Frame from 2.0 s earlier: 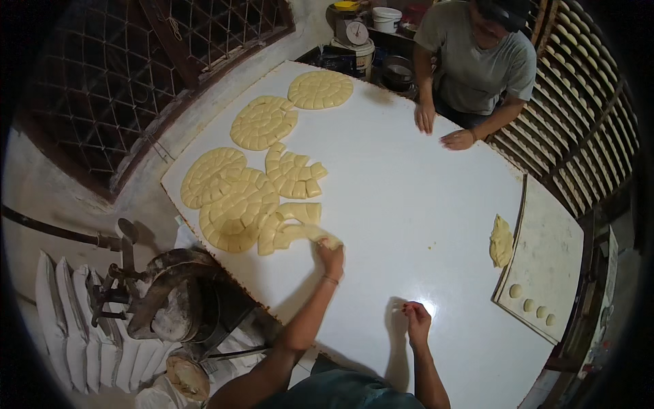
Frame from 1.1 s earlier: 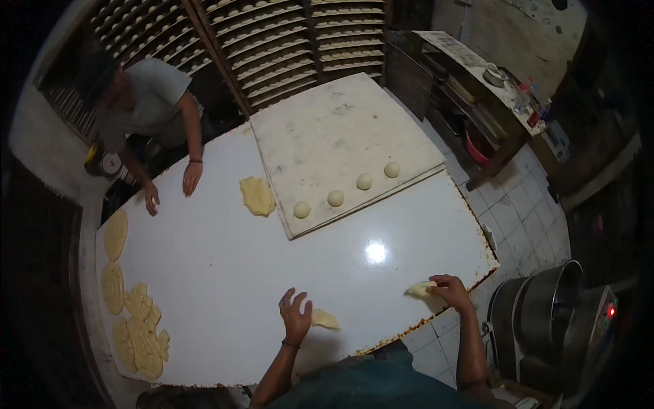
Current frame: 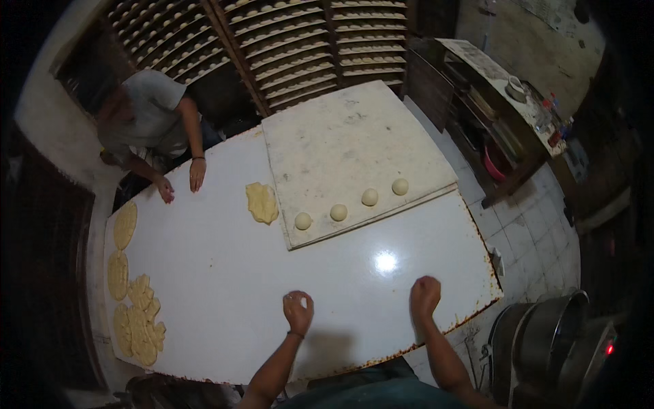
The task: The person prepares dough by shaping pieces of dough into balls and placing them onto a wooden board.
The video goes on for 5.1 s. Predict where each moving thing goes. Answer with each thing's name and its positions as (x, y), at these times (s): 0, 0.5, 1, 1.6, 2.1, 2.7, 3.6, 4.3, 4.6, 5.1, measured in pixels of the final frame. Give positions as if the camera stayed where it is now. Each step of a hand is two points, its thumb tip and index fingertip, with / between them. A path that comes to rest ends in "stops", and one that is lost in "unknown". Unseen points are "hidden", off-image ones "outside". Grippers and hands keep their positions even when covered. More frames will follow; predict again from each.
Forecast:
dough ball: (302, 303) (267, 316) (280, 318) (286, 277) (421, 179) stops
dough ball: (422, 292) (427, 320) (405, 321) (446, 172) stops
dough ball: hidden hidden hidden hidden hidden hidden hidden (282, 313) (265, 318) (287, 310)
dough ball: hidden hidden hidden hidden hidden hidden hidden (439, 313) (433, 313) (421, 298)
left hand: (301, 302)/(302, 302) (276, 306)/(275, 308) (275, 310)/(274, 312) (291, 277)/(285, 273) (426, 204)/(420, 181) (231, 343)/(227, 339) (251, 343)/(242, 339) (283, 308)/(283, 311) (283, 313)/(284, 314) (289, 309)/(287, 310)
right hand: (420, 291)/(421, 289) (428, 309)/(428, 311) (402, 315)/(404, 312) (442, 187)/(444, 170) (480, 253)/(480, 249) (283, 272)/(283, 271) (254, 358)/(247, 344) (429, 307)/(434, 305) (427, 303)/(428, 303) (418, 294)/(420, 297)

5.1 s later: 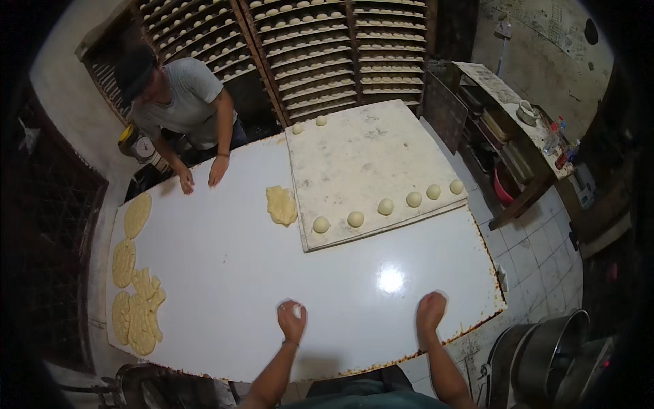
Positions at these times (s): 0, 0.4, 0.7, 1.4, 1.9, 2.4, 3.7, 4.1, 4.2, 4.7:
dough ball: (296, 311) (290, 326) (283, 332) (266, 335) (311, 197) (320, 198) stops
dough ball: (429, 307) (416, 323) (407, 330) (382, 231) (346, 193) stops
dough ball: hidden hidden hidden hidden hidden hidden (289, 328) (303, 332) (311, 345) (268, 312)
dough ball: hidden hidden hidden hidden hidden hidden (306, 319) (398, 344) (399, 335) (425, 327)
left hand: (298, 311)/(295, 311) (290, 317)/(287, 318) (275, 322)/(275, 323) (270, 330)/(261, 327) (322, 206)/(317, 197) (278, 327)/(274, 320) (291, 334)/(290, 325) (314, 325)/(308, 310) (317, 345)/(315, 338) (284, 307)/(283, 307)
right hand: (426, 303)/(427, 305) (422, 312)/(422, 312) (417, 324)/(418, 324) (383, 230)/(382, 224) (391, 232)/(397, 218) (312, 299)/(311, 293) (308, 317)/(310, 314) (420, 331)/(427, 327) (396, 335)/(401, 331) (419, 318)/(418, 317)

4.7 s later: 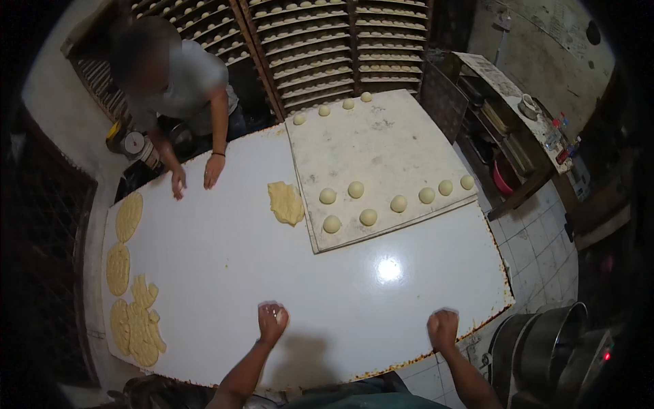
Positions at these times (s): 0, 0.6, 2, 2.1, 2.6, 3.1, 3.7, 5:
dough ball: (278, 316) (287, 336) (256, 336) (265, 320) (325, 253) (388, 177) stops
dough ball: (439, 325) (420, 346) (435, 210) (424, 175) (413, 171) stops
left hand: (294, 310)/(293, 310) (290, 325)/(289, 327) (263, 329)/(256, 325) (263, 312)/(259, 308) (400, 182)/(392, 166) (264, 345)/(251, 341) (181, 330)/(180, 331) (323, 324)/(321, 324)
right hand: (433, 316)/(433, 316) (416, 334)/(418, 333) (435, 213)/(436, 203) (420, 183)/(424, 168) (462, 236)/(463, 229) (367, 262)/(364, 259) (255, 315)/(255, 314) (439, 328)/(442, 325)

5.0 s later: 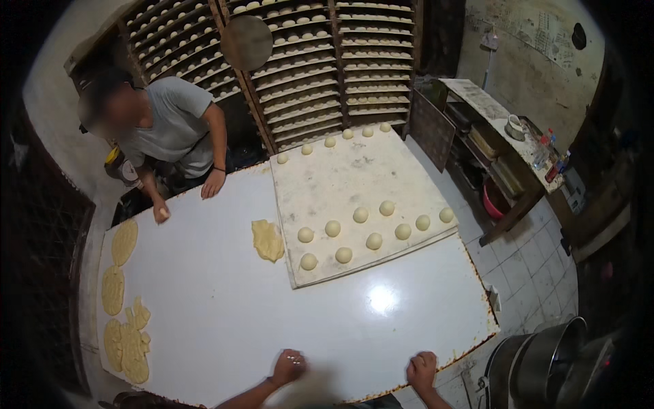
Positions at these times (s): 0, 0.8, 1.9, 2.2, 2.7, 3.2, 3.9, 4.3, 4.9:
dough ball: (295, 362) (270, 326) (279, 343) (264, 335) (358, 234) (409, 199) stops
dough ball: (418, 365) (437, 336) (398, 363) (447, 316) (431, 194) stops
left hand: (303, 354)/(302, 354) (282, 328)/(281, 327) (278, 340)/(275, 340) (263, 335)/(259, 333) (363, 236)/(357, 228) (391, 243)/(388, 229) (158, 345)/(157, 349) (193, 342)/(187, 339) (306, 349)/(297, 349)
right hand: (420, 358)/(423, 355) (430, 336)/(430, 336) (396, 358)/(399, 355) (450, 311)/(445, 307) (439, 201)/(444, 188) (459, 296)/(459, 293) (301, 319)/(302, 317) (285, 337)/(287, 333) (414, 350)/(419, 347)

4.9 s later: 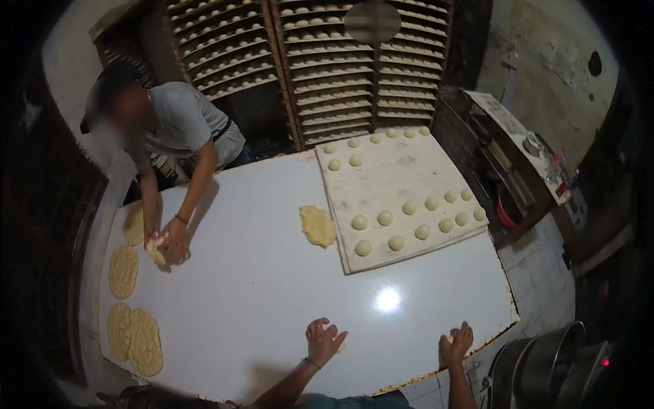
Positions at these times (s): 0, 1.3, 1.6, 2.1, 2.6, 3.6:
dough ball: (336, 346) (307, 333) (303, 346) (312, 324) (283, 334) (345, 190)
dough ball: (451, 340) (461, 335) (444, 352) (439, 337) (443, 354) (368, 187)
left hand: (348, 337)/(339, 338) (315, 326)/(314, 328) (312, 334)/(311, 339) (313, 323)/(311, 324) (296, 329)/(295, 327) (343, 196)/(332, 184)
right hand: (448, 336)/(452, 333) (454, 327)/(454, 327) (442, 342)/(443, 342) (437, 335)/(438, 336) (441, 347)/(444, 342) (424, 275)/(423, 270)

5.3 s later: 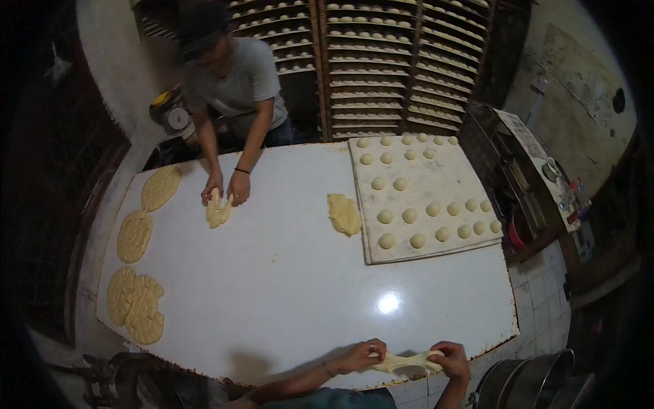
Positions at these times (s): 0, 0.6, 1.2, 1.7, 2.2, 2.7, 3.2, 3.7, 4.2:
dough ball: (384, 362) (338, 308) (316, 300) (334, 335) (311, 305) (313, 330) (304, 303) (425, 180) (434, 183)
dough ball: (432, 360) (456, 336) (468, 343) (429, 355) (447, 353) (417, 364) (458, 191) (451, 184) (451, 184)
left hand: (380, 359)/(381, 354) (348, 311)/(344, 311) (324, 303)/(323, 302) (335, 328)/(333, 328) (319, 304)/(318, 305) (317, 324)/(314, 321) (299, 295)/(296, 293) (432, 186)/(428, 174) (251, 333)/(244, 329)
right hand: (431, 357)/(432, 353) (447, 341)/(450, 338) (459, 337)/(459, 337) (434, 347)/(435, 348) (434, 350)/(434, 351) (414, 362)/(418, 358) (451, 198)/(455, 187) (472, 265)/(473, 261) (412, 299)/(409, 298)

